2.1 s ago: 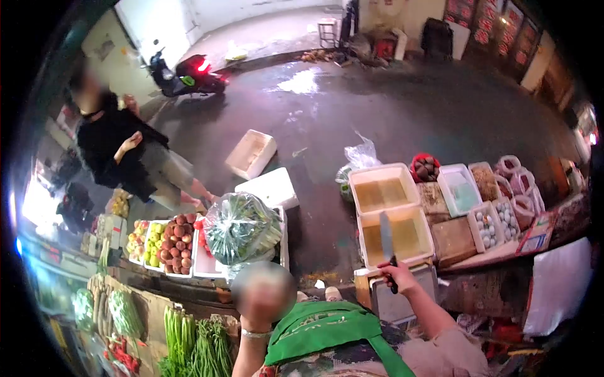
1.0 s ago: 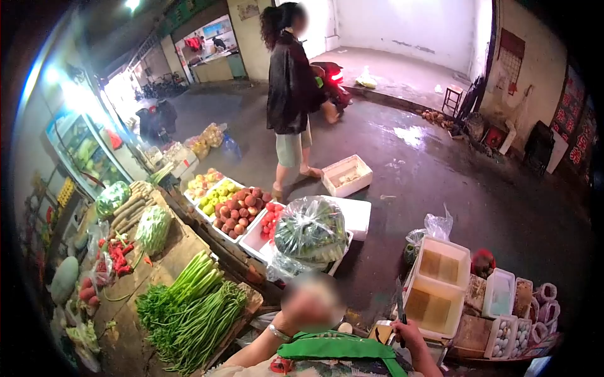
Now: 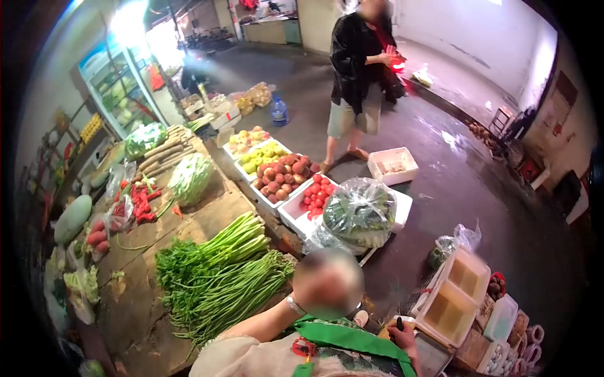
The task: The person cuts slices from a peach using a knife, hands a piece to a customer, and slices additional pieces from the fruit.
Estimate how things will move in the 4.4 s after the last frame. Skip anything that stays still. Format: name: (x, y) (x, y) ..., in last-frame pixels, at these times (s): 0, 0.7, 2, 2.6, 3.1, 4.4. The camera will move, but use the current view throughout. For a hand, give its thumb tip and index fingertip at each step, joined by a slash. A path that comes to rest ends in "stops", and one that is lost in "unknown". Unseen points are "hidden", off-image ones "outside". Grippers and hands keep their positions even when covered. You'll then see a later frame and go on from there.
cleaver knife with black handle: (399, 319) (384, 275) (238, 288) (206, 288) stops
cut peach: hidden hidden (208, 332) (177, 297) (177, 287) hidden
left hand: (331, 274)/(328, 284) (339, 301)/(352, 294) (207, 339)/(206, 320) (179, 302)/(175, 288) (185, 289)/(170, 282) (291, 347)/(307, 342)
right hand: (389, 328)/(390, 326) (396, 304)/(398, 298) (242, 309)/(242, 296) (264, 321)/(263, 313) (275, 331)/(276, 324) outside

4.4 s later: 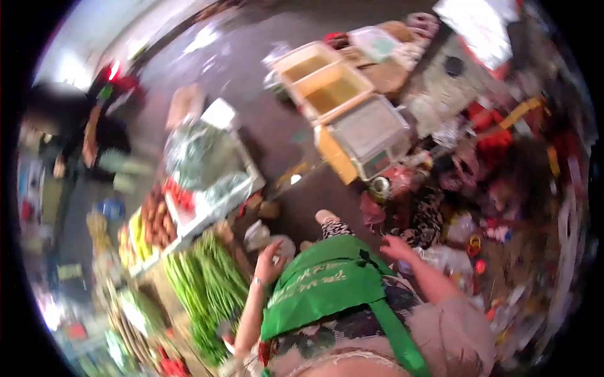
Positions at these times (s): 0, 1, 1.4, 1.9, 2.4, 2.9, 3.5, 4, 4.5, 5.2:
cleaver knife with black handle: (228, 325) (228, 325) (228, 325) (228, 325) (228, 325) (228, 325) (228, 325) (228, 325) (220, 326) (169, 296)
cut peach: hidden (233, 344) (233, 344) (233, 344) (233, 344) (233, 344) (233, 344) (233, 344) (227, 342) (187, 337)
empty clear plastic bag: hidden hidden hidden (262, 238) (308, 211) (196, 184) (132, 156) (97, 229) stops
left hand: (285, 259)/(281, 240) (253, 266)/(244, 250) (256, 265)/(245, 251) (254, 266)/(244, 251) (255, 268)/(243, 251) (256, 266)/(242, 251) (226, 315)/(218, 316) (240, 336)/(237, 353) (233, 335)/(226, 350) (188, 343)/(188, 331)
right hand: (381, 248)/(381, 240) (321, 212)/(316, 210) (288, 235)/(283, 234) (296, 242)/(297, 240) (346, 186)/(348, 185) (198, 153)/(200, 153) (126, 137)/(125, 138) (196, 290)/(194, 292) (223, 318)/(215, 321) (174, 297)/(176, 296)

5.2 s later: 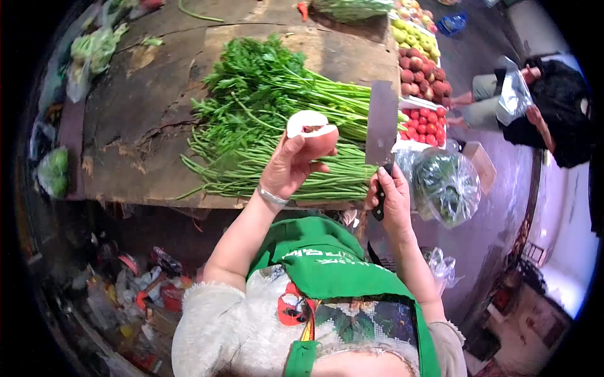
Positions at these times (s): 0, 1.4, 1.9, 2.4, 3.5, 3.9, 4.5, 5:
cleaver knife with black handle: (381, 134) (421, 145) (443, 163) (437, 164) (433, 172) (427, 179) (415, 183) (397, 178)
cut peach: (311, 135) (385, 168) (408, 176) (400, 170) (409, 184) (404, 196) (398, 209) (399, 219)
left hand: (301, 137)/(314, 120) (378, 177)/(391, 141) (389, 189)/(407, 142) (397, 185)/(397, 146) (405, 209)/(411, 149) (398, 224)/(409, 163) (387, 234)/(402, 165) (362, 234)/(411, 211)
right hand: (381, 171)/(377, 167) (413, 198)/(412, 194) (431, 200)/(427, 198) (422, 212)/(427, 201) (432, 210)/(427, 209) (426, 221)/(420, 211) (416, 233)/(409, 220) (417, 236)/(407, 225)

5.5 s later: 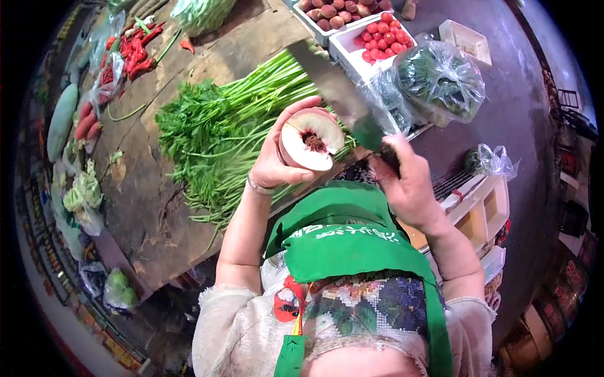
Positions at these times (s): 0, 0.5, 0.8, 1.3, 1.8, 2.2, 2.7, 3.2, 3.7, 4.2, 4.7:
cleaver knife with black handle: (342, 99) (326, 141) (318, 142) (317, 135) (354, 109) (418, 77) (471, 64) (478, 56) (454, 63) (453, 66) (436, 87)
cut peach: (311, 140) (324, 146) (328, 150) (323, 143) (371, 110) (432, 83) (455, 81) (454, 87) (448, 103) (452, 106) (449, 114)
left hand: (315, 179)/(315, 98) (330, 187)/(331, 103) (343, 191)/(331, 111) (341, 188)/(327, 100) (387, 156)/(373, 69) (447, 125)/(431, 52) (474, 116)/(444, 52) (470, 119)/(444, 60) (461, 139)/(442, 70) (469, 143)/(442, 73) (462, 148)/(451, 81)
right hand: (371, 162)/(374, 141) (376, 179)/(373, 162) (379, 187)/(379, 173) (375, 180)/(373, 157) (411, 148)/(412, 126) (462, 124)/(465, 108) (493, 103)/(500, 92) (490, 108)/(491, 100) (475, 118)/(480, 110) (467, 119)/(469, 115) (460, 130)/(468, 120)

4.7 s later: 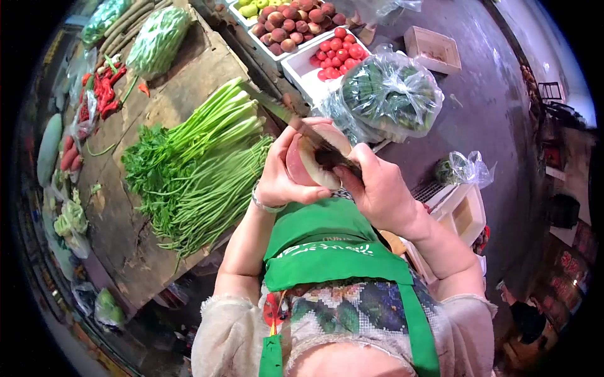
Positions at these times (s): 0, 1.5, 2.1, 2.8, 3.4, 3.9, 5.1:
cleaver knife with black handle: (304, 130) (320, 12) (320, 1) outside (293, 113) (247, 174) (258, 211)
cut peach: (313, 160) (352, 12) outside outside (290, 88) (227, 152) (275, 219)
left hand: (328, 198)/(325, 118) (375, 39)/outside (384, 30)/outside (376, 21)/outside (306, 116)/(279, 63) (217, 167)/(227, 122) (291, 265)/(273, 178)
right hand: (340, 172)/(349, 159) (377, 23)/(382, 7) (390, 16)/(399, 5) (382, 14)/(391, 4) (351, 126)/(357, 110) (283, 183)/(278, 169) (316, 253)/(322, 241)

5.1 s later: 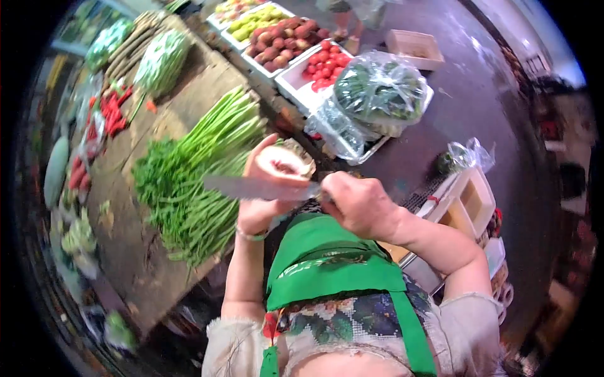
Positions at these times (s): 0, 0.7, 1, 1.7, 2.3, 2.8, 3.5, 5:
cleaver knife with black handle: (266, 189) (279, 206) (241, 168) (204, 179) stops
cut peach: (280, 167) (261, 228) (212, 255) (162, 256) (157, 260) (150, 250) (163, 249) (150, 328)
thin peach slice: hidden hidden hidden (171, 251) (173, 245) (128, 283) hidden (316, 315)
left hand: (298, 202)/(277, 139) (298, 238)/(243, 199) (239, 260)/(201, 232) (186, 257)/(159, 237) (183, 264)/(159, 235) (152, 251)/(140, 250) (167, 251)/(151, 254) (248, 290)/(237, 279)
right hand: (324, 206)/(328, 190) (316, 233)/(309, 222) (245, 215)/(247, 205) (176, 258)/(172, 250) (174, 245)/(178, 241) (131, 287)/(124, 275) (124, 373)/(133, 368) (317, 324)/(319, 316)

